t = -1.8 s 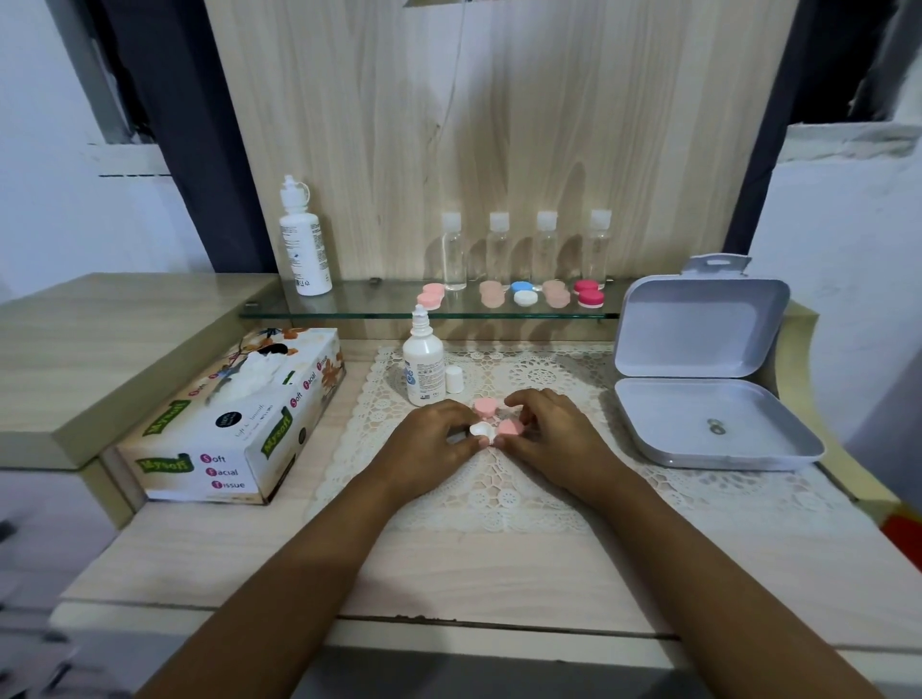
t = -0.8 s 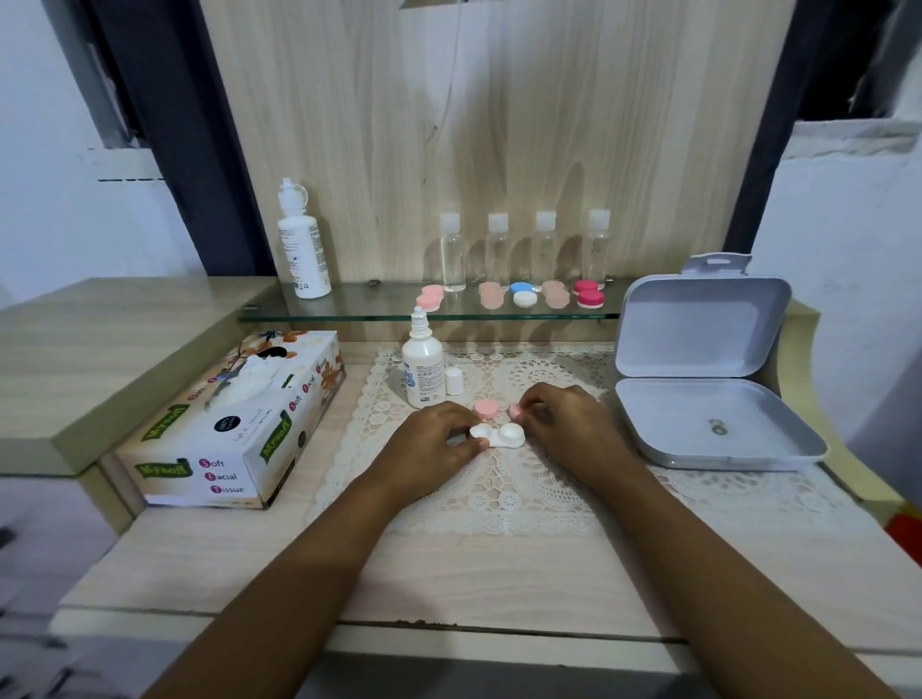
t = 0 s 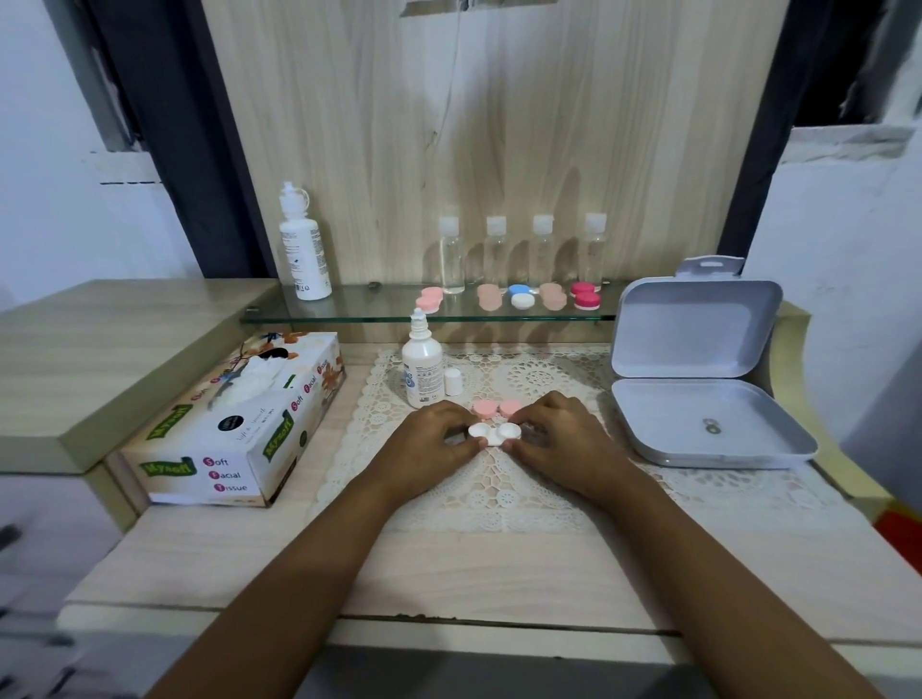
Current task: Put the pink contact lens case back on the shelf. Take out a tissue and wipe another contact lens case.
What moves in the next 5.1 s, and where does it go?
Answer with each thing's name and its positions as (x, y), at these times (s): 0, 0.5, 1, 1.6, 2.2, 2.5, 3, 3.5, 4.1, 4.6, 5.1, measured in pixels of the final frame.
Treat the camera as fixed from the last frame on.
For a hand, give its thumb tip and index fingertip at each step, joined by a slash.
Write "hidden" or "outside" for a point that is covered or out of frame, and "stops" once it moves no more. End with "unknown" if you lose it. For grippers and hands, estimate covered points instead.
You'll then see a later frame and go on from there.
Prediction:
white contact lens case base: (494, 432) (510, 394) (644, 378) (647, 388) (569, 371) (504, 432) (502, 438) stops
left hand: (484, 437)/(487, 421) (488, 435)/(479, 401) (488, 433)/(474, 401) (489, 434)/(475, 402) (485, 433)/(475, 402) (462, 420)/(470, 400) (415, 351)/(428, 344) (233, 365)/(256, 354) (250, 339)/(258, 348) (255, 354)/(253, 369) (261, 381)/(239, 358)
right hand: (501, 440)/(504, 414) (517, 403)/(523, 385) (657, 389)/(661, 364) (707, 393)/(654, 380) (582, 381)/(586, 357) (514, 428)/(515, 409) (514, 440)/(519, 427) stops

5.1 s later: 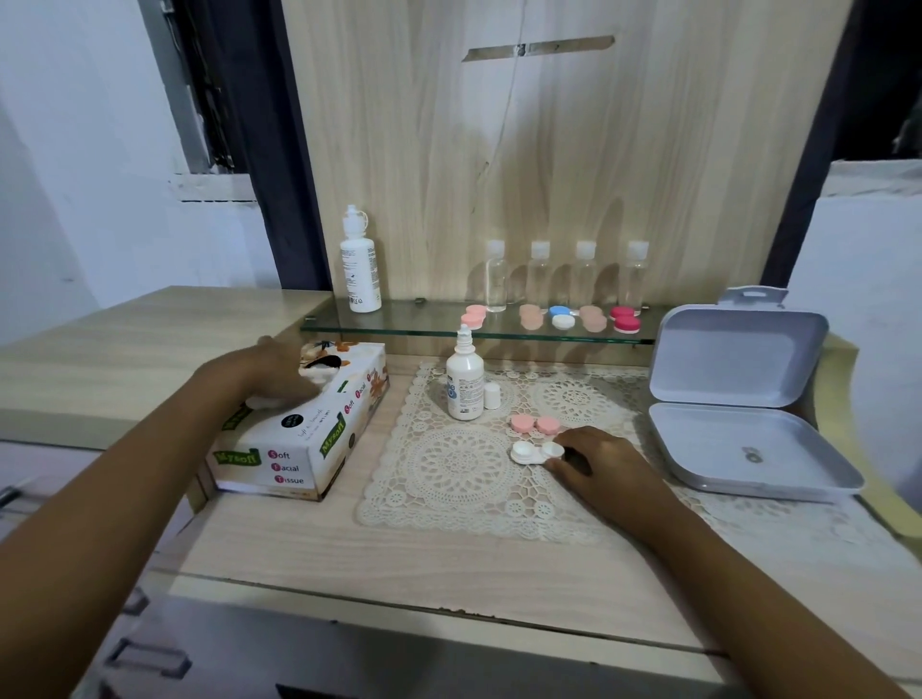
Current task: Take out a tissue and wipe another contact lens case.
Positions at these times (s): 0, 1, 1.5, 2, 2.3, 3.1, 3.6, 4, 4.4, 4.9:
white tissue: (314, 375) (528, 422) (543, 443) stops
left hand: (318, 384)/(298, 362) (518, 428)/(517, 422) (535, 455)/(526, 452) (525, 457)/(516, 460) (527, 460)/(520, 461) stops

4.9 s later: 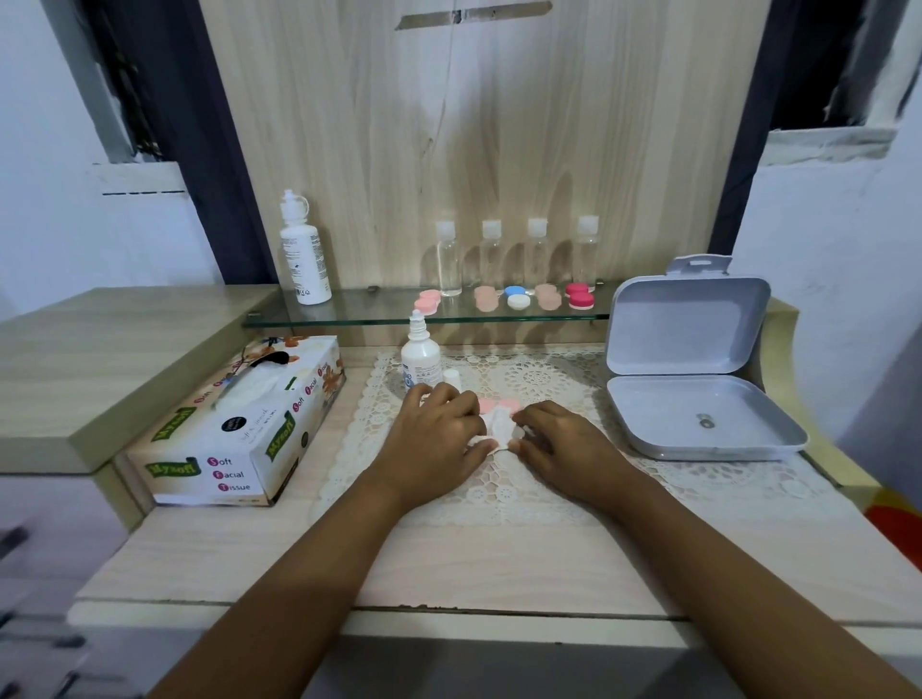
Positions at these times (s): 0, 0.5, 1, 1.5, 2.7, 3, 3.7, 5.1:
white tissue: (498, 425) (500, 425) (496, 404) (503, 417) (521, 462) stops
left hand: (493, 442)/(475, 443) (495, 444)/(480, 445) (486, 402)/(482, 411) (498, 402)/(494, 407) (497, 439)/(496, 420) stops
right hand: (510, 437)/(508, 413) (509, 437)/(509, 412) (516, 420)/(508, 410) (513, 404)/(521, 422) (514, 439)/(509, 428) (515, 443)/(506, 430) (520, 452)/(523, 450) (516, 442)/(504, 424)

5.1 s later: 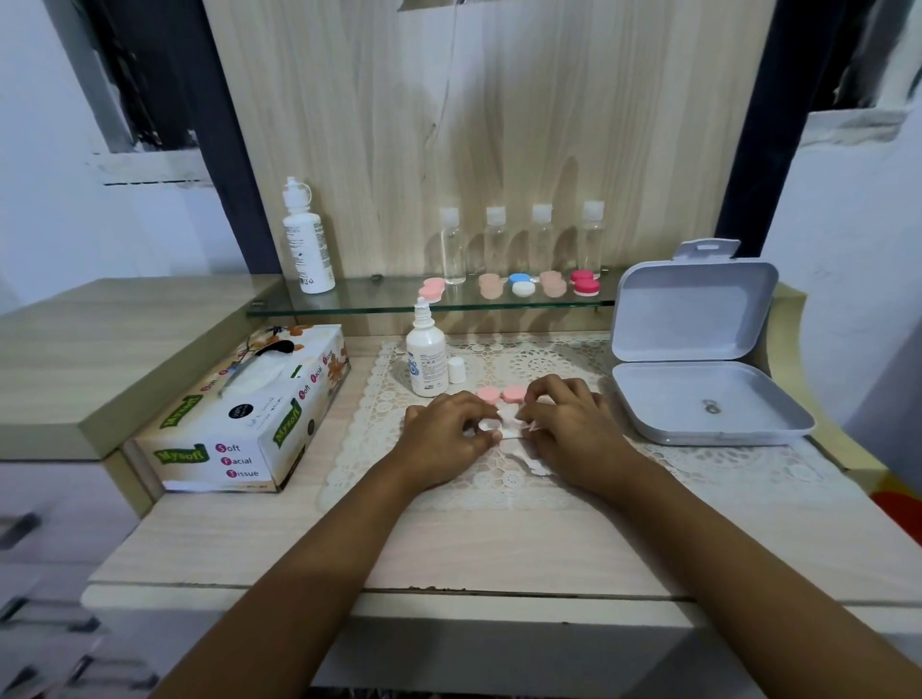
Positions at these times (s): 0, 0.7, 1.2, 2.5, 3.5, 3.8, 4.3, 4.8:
white contact lens case base: (501, 428) (503, 429) (501, 406) (494, 396) (493, 406) (499, 404) (498, 406) (500, 399)
white tissue: (526, 447) (525, 441) (533, 433) (523, 405) (513, 398) (516, 395) (516, 402) (528, 392)
left hand: (502, 424)/(503, 410) (502, 424)/(503, 409) (487, 389)/(500, 394) (501, 417)/(503, 380) (509, 428)/(514, 409) (508, 426)/(513, 389) (504, 427)/(512, 388) (502, 420)/(504, 385)
right hand: (522, 428)/(510, 411) (522, 431)/(525, 419) (524, 403)/(526, 378) (530, 431)/(514, 400) (519, 421)/(496, 399) (527, 413)/(507, 399) (531, 426)/(505, 409) (542, 411)/(518, 390)

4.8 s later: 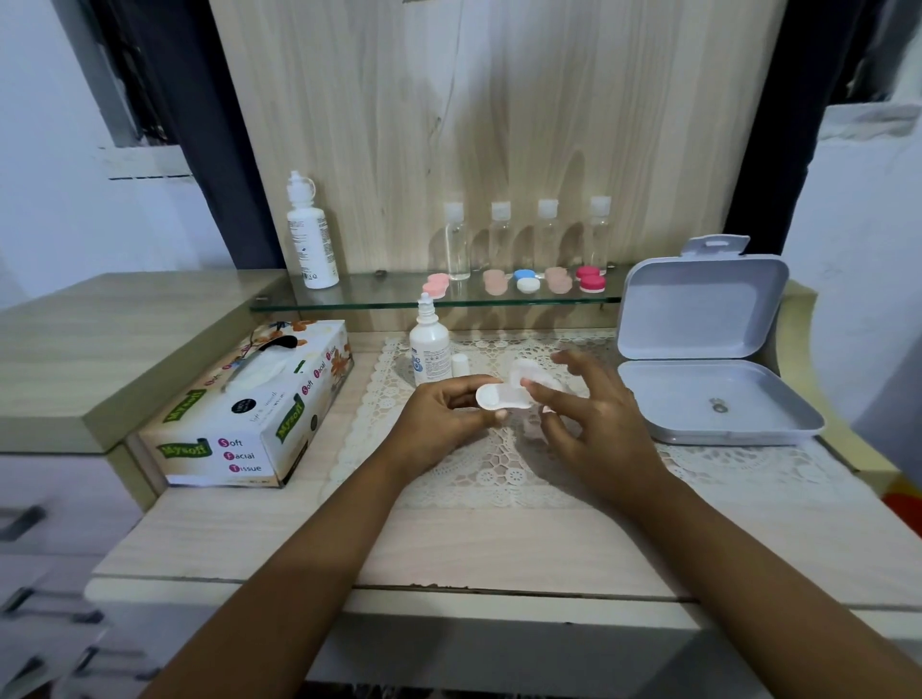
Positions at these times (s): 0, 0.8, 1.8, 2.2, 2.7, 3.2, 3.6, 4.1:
white contact lens case base: (503, 396) (498, 404) (497, 419) stops
white tissue: (532, 389) (532, 413) (560, 407) (550, 407) (532, 390) (188, 444) outside outside
left hand: (505, 417)/(508, 382) (486, 404)/(503, 389) (481, 428)/(501, 409) (451, 416)/(448, 403) (432, 417)/(433, 380) (112, 474)/(130, 416) outside outside
right hand: (546, 409)/(522, 387) (508, 426)/(527, 387) (572, 424)/(550, 391) (569, 412)/(554, 387) (537, 392)/(522, 365) (254, 423)/(241, 387) outside outside

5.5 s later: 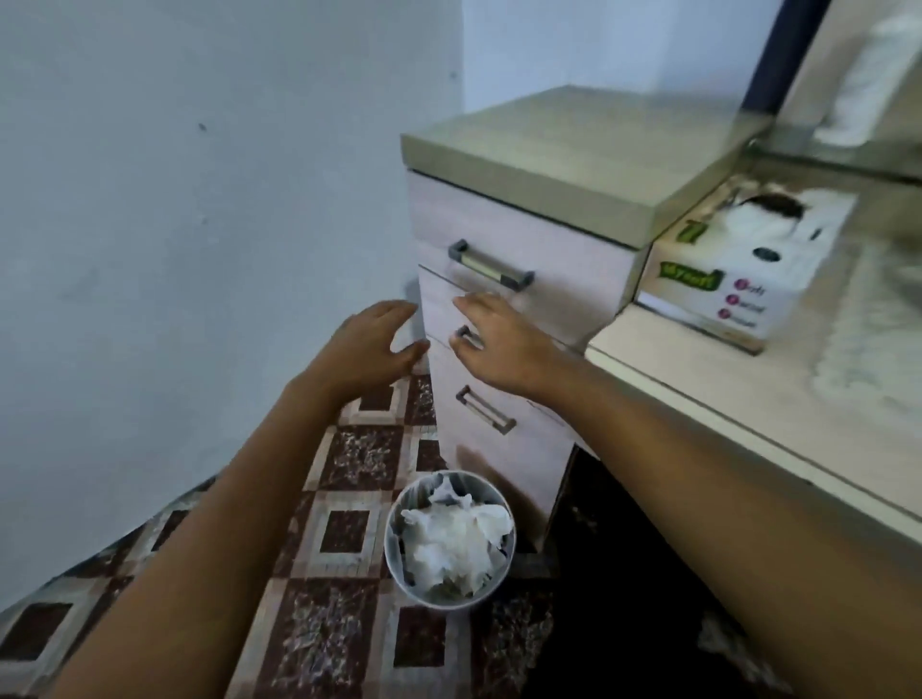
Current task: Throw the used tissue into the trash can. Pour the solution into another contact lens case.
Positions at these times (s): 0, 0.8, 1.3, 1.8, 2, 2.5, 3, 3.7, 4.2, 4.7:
left hand: (426, 339)/(416, 299) outside outside outside outside outside outside outside outside outside
right hand: (450, 332)/(454, 291) outside outside outside outside outside outside outside stops

